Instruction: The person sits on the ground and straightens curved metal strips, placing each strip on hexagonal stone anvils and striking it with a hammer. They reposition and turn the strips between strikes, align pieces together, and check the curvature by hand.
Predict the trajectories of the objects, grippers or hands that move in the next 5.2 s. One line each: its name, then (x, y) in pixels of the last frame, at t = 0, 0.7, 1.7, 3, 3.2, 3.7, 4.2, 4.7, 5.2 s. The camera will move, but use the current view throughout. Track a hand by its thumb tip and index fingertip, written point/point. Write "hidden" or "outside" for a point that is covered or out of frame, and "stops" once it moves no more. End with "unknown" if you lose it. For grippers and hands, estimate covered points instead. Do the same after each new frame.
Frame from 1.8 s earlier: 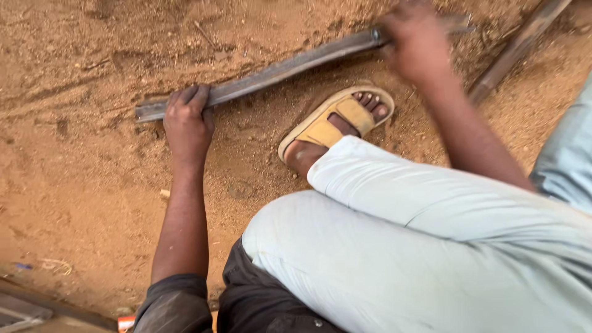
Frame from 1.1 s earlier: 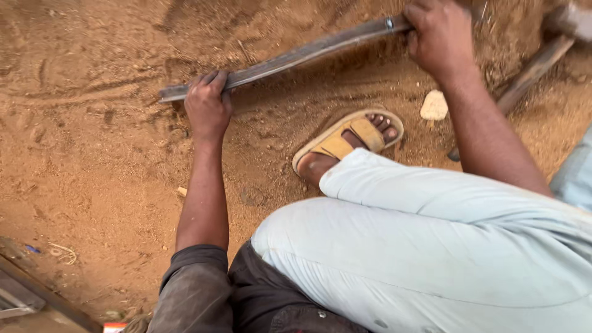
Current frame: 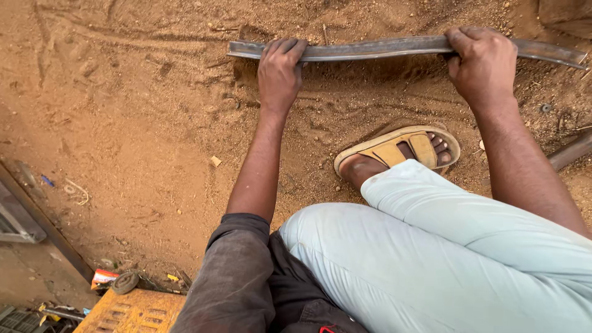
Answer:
curved metal strip with weld spot: (402, 46) (384, 51) (389, 52) (403, 52) (401, 51) stops
left hand: (299, 48)/(304, 38) (244, 45)/(247, 35) (245, 54)/(247, 38) (265, 49)/(270, 40) (265, 50)/(267, 42) (256, 49)/(264, 41) stops
right hand: (458, 45)/(450, 35) (463, 57)/(458, 45) (463, 57)/(455, 41) (391, 53)/(379, 40) (424, 47)/(413, 44) (457, 53)/(445, 50) (481, 58)/(481, 35) (479, 52)/(468, 38) (418, 54)/(414, 37)

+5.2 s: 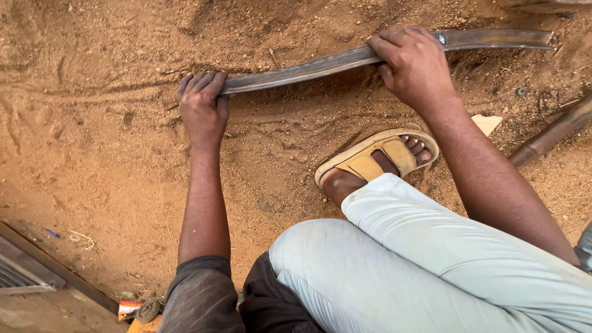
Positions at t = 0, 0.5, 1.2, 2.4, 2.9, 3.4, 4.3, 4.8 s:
curved metal strip with weld spot: (361, 56) (363, 53) (358, 52) (469, 48) outside outside outside outside
wooden-handled sledgehammer: (557, 130) (557, 130) (557, 130) (557, 130) (557, 130) (557, 130) outside outside
left hand: (221, 83)/(225, 73) (225, 81)/(228, 70) (232, 79)/(230, 68) (338, 103)/(328, 89) (431, 73)/(414, 79) (439, 60)/(416, 91) (459, 45)/(427, 81) (466, 42)/(431, 81)
right hand: (381, 59)/(373, 43) (388, 54)/(377, 42) (392, 55)/(379, 39) (585, 29)/(576, 22) unknown

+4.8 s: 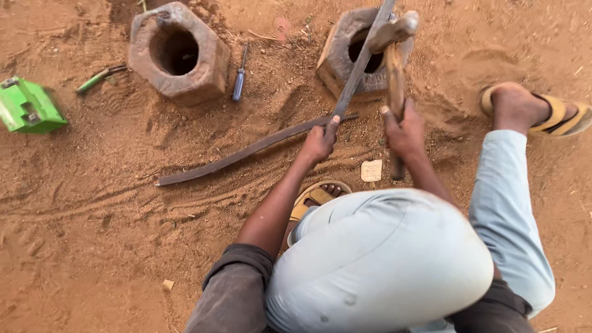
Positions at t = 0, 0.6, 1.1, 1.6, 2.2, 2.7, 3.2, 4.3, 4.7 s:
curved metal strip with weld spot: (364, 57) (371, 56) (360, 51) (362, 73) (364, 55) (327, 123) (284, 137) (287, 141) (286, 143)
wooden-handled sledgehammer: (395, 79) (470, 50) (552, 20) (497, 75) (450, 122) (407, 147) stops
left hand: (336, 119)/(329, 146) (348, 118)/(338, 133) (343, 115)/(340, 143) (350, 122)/(344, 130) (341, 119)/(332, 138) (247, 171)/(225, 167) (204, 178)/(193, 170) (203, 183)/(198, 174) (202, 183)/(199, 174)
right hand: (389, 111)/(395, 109) (509, 73)/(508, 81) (513, 79)/(479, 92) (472, 82)/(468, 88) (436, 152)/(425, 158) (374, 144)/(381, 114) (327, 127)/(319, 120) (326, 130)/(319, 124) (320, 130)/(313, 125)

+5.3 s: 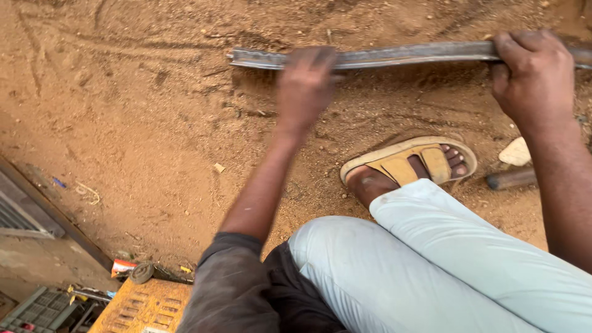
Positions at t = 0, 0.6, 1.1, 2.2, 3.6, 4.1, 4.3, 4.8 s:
curved metal strip with weld spot: (416, 54) (421, 56) (415, 61) (405, 57) (413, 40) (404, 41) (401, 39) (395, 43)
left hand: (340, 76)/(338, 50) (370, 60)/(385, 45) (366, 63)/(373, 50) (350, 63)/(356, 48) (367, 47)/(373, 16) (355, 49)/(361, 21) (354, 49)/(360, 21) (352, 53)/(356, 27)
right hand: (506, 60)/(501, 44) (505, 59)/(498, 49) (483, 68)/(479, 50) (409, 64)/(400, 42) (505, 63)/(507, 37) (496, 56)/(491, 19) (467, 51)/(457, 31) (461, 52)/(450, 26)

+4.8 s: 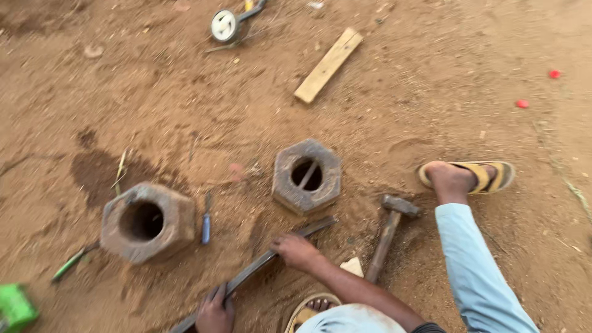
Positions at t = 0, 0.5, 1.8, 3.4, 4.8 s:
curved metal strip with weld spot: (250, 271) (256, 275) (256, 273) (317, 198) (352, 176)
wooden-handled sledgehammer: (388, 233) (388, 233) (388, 233) (388, 233) (404, 233)
left hand: (231, 294)/(224, 279) (234, 305)/(226, 288) outside (325, 250)/(322, 248) (352, 199)/(361, 214)
right hand: (284, 251)/(269, 245) (295, 253)/(284, 248) (284, 258)/(274, 251) (363, 164)/(366, 153) (390, 245)/(388, 250)

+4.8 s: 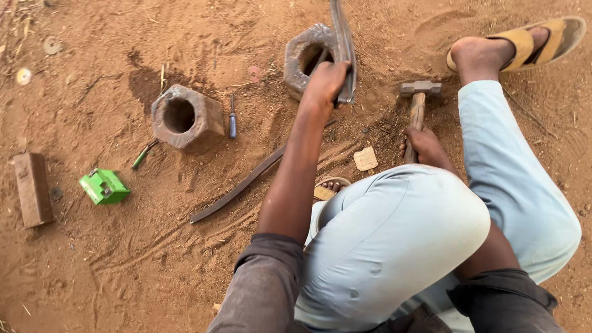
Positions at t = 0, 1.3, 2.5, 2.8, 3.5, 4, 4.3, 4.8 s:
curved metal strip with weld spot: (343, 39) (340, 31) (323, 68) (340, 63) (324, 75) (318, 81) (319, 92) (314, 100)
wooden-handled sledgehammer: (417, 113) (413, 117) (443, 10) (302, 107) (424, 13) (419, 13) (437, 11) (382, 36)
left hand: (346, 66)/(355, 81) (344, 67)/(348, 83) (319, 120)/(326, 141) (331, 122)/(330, 134) (317, 140)/(321, 156) (312, 150)/(318, 168) (310, 161)/(314, 175) (299, 167)/(306, 182)
right hand: (403, 129)/(402, 135) (400, 132)/(400, 140) (421, 3)/(425, 4) (315, 136)/(322, 137) (392, 21)/(409, 2) (395, 57)/(409, 53) (403, 19)/(415, 11) (374, 74)/(377, 78)

